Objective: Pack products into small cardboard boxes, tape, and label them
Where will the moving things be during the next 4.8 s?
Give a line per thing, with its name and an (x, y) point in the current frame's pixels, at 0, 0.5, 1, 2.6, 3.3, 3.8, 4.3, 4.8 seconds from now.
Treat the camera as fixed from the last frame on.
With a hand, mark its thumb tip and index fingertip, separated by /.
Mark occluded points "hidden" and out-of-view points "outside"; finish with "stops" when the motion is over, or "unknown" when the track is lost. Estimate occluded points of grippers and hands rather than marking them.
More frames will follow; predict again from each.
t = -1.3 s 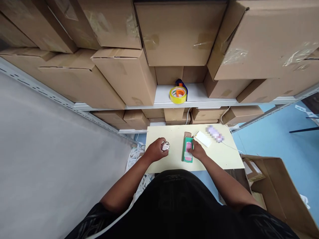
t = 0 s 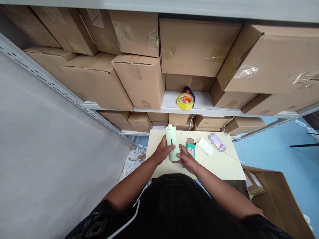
pale green bottle: (172, 143) (175, 144) (182, 143) (212, 159) (192, 138) (195, 138) (197, 153) (204, 149)
small green product box: (191, 151) (191, 151) (191, 151) (189, 156) (184, 153) (180, 151) (181, 146) (183, 147)
left hand: (176, 145)/(173, 137) (175, 141)/(175, 135) (185, 145)/(180, 137) (191, 141)/(187, 142) unknown
right hand: (176, 155)/(175, 148) (177, 157)/(176, 151) (186, 158)/(183, 149) (218, 151)/(218, 149) (201, 134)/(204, 130) (204, 135)/(208, 130) (199, 148)/(204, 143) (213, 144)/(216, 139)

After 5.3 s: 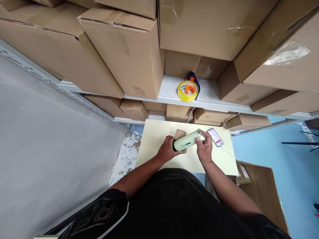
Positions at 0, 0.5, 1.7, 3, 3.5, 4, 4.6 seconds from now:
small green product box: (179, 144) (181, 145) (182, 147) (175, 143) (158, 126) stops
left hand: (180, 153)/(176, 140) (177, 149)/(177, 142) (181, 153)/(183, 147) (173, 152)/(170, 138) (157, 133)/(157, 123) (155, 124)/(156, 120) (156, 125)/(157, 121)
right hand: (197, 138)/(202, 132) (183, 149)/(189, 138) (183, 153)/(186, 144) (177, 151)/(176, 139) (160, 134)/(161, 123) (159, 137)/(162, 125) (165, 150)/(166, 142)

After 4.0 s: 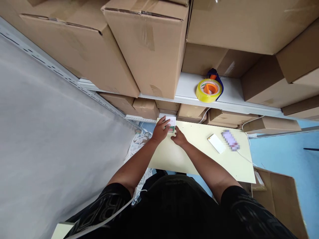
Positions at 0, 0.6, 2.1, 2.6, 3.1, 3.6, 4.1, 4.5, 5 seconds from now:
tape dispenser with yellow tape roll: (210, 88) (210, 88) (210, 88) (210, 88) (210, 88) (212, 91) (209, 154) (210, 161) (215, 176)
left hand: (169, 124)/(170, 119) (170, 125)/(170, 121) (172, 159)/(173, 155) (160, 198)/(161, 193) (158, 201)/(160, 197) (164, 191)/(165, 187) (167, 195)/(169, 191) (161, 217)/(163, 211) outside
right hand: (172, 137)/(175, 125) (177, 151)/(178, 142) (195, 160)/(192, 157) (187, 169)/(185, 166) (217, 105)/(224, 98) (215, 101)/(220, 99) (213, 155)/(214, 154) (210, 159)/(213, 153) (175, 190)/(174, 183)

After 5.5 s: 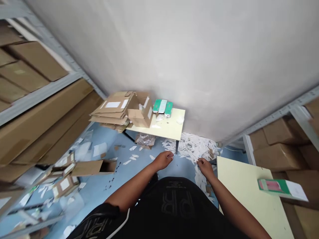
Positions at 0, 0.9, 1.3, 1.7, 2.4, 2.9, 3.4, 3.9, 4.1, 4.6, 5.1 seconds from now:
brown cardboard shipping box with white labels: (115, 104) (115, 104) (115, 104) (115, 104) (111, 100) (84, 80) (104, 96) (148, 130) (169, 148) (221, 178) (249, 183)
left hand: (172, 158)/(173, 158) (105, 154)/(108, 152) (98, 133)/(100, 133) (98, 117)/(100, 111) (100, 109)/(106, 107) (62, 84)/(66, 81) (67, 89)/(78, 89) (124, 115)/(132, 110) (149, 127)/(158, 123) (216, 147)/(221, 147) (253, 156)/(259, 159)
right hand: (197, 161)/(197, 161) (139, 148)/(141, 148) (115, 127)/(118, 128) (106, 118)/(109, 120) (107, 118)/(111, 120) (101, 115)/(105, 117) (111, 98)/(120, 97) (161, 146)/(169, 145) (182, 172)/(191, 169) (213, 204)/(234, 216) (260, 220)/(263, 217)

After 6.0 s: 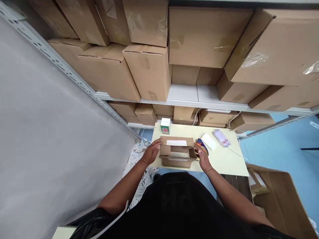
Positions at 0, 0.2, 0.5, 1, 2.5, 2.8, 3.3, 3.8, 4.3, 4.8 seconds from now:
tape dispenser with yellow tape roll: (201, 146) (201, 146) (201, 146) (201, 146) (176, 149) (176, 150) (179, 149) (176, 149) stops
brown cardboard shipping box with white labels: (177, 152) (176, 154) (176, 155) (178, 154) (172, 160) stops
left hand: (160, 148)/(164, 144) (163, 155)/(166, 147) (166, 150)/(166, 148) (169, 151)/(169, 144) (165, 143)/(170, 146) (167, 144)/(168, 149) (166, 144)/(167, 148) (165, 143)/(169, 144) (164, 142)/(167, 144) (167, 145)/(167, 148)
right hand: (198, 150)/(193, 145) (197, 152)/(194, 145) (192, 153)/(192, 147) (191, 155)/(192, 148) (186, 153)/(179, 141) (184, 153)/(180, 142) (185, 153)/(182, 143) (182, 152)/(177, 142) stops

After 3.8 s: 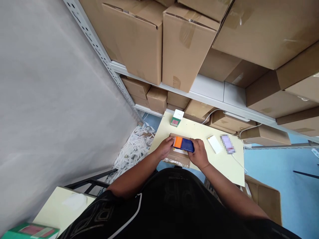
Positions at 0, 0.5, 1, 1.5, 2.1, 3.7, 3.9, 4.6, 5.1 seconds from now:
tape dispenser with yellow tape roll: (183, 145) (184, 143) (184, 143) (186, 146) (185, 144) (208, 164) (209, 163) (216, 159) (216, 159)
brown cardboard shipping box with white labels: (177, 154) (178, 153) (178, 153) (178, 150) (181, 152) (186, 148) (186, 148) (191, 150) (189, 147)
left hand: (176, 137)/(178, 139) (175, 136)/(177, 138) (176, 139)/(176, 142) (162, 139)/(163, 140) (175, 148)/(176, 136) (175, 146)/(177, 134) (172, 143)/(171, 133) (173, 147)/(174, 138) (173, 143)/(172, 140)
right hand: (190, 150)/(189, 138) (190, 149)/(189, 138) (191, 149)/(188, 137) (192, 150)/(191, 139) (190, 150)/(190, 139) (209, 164)/(210, 156) unknown

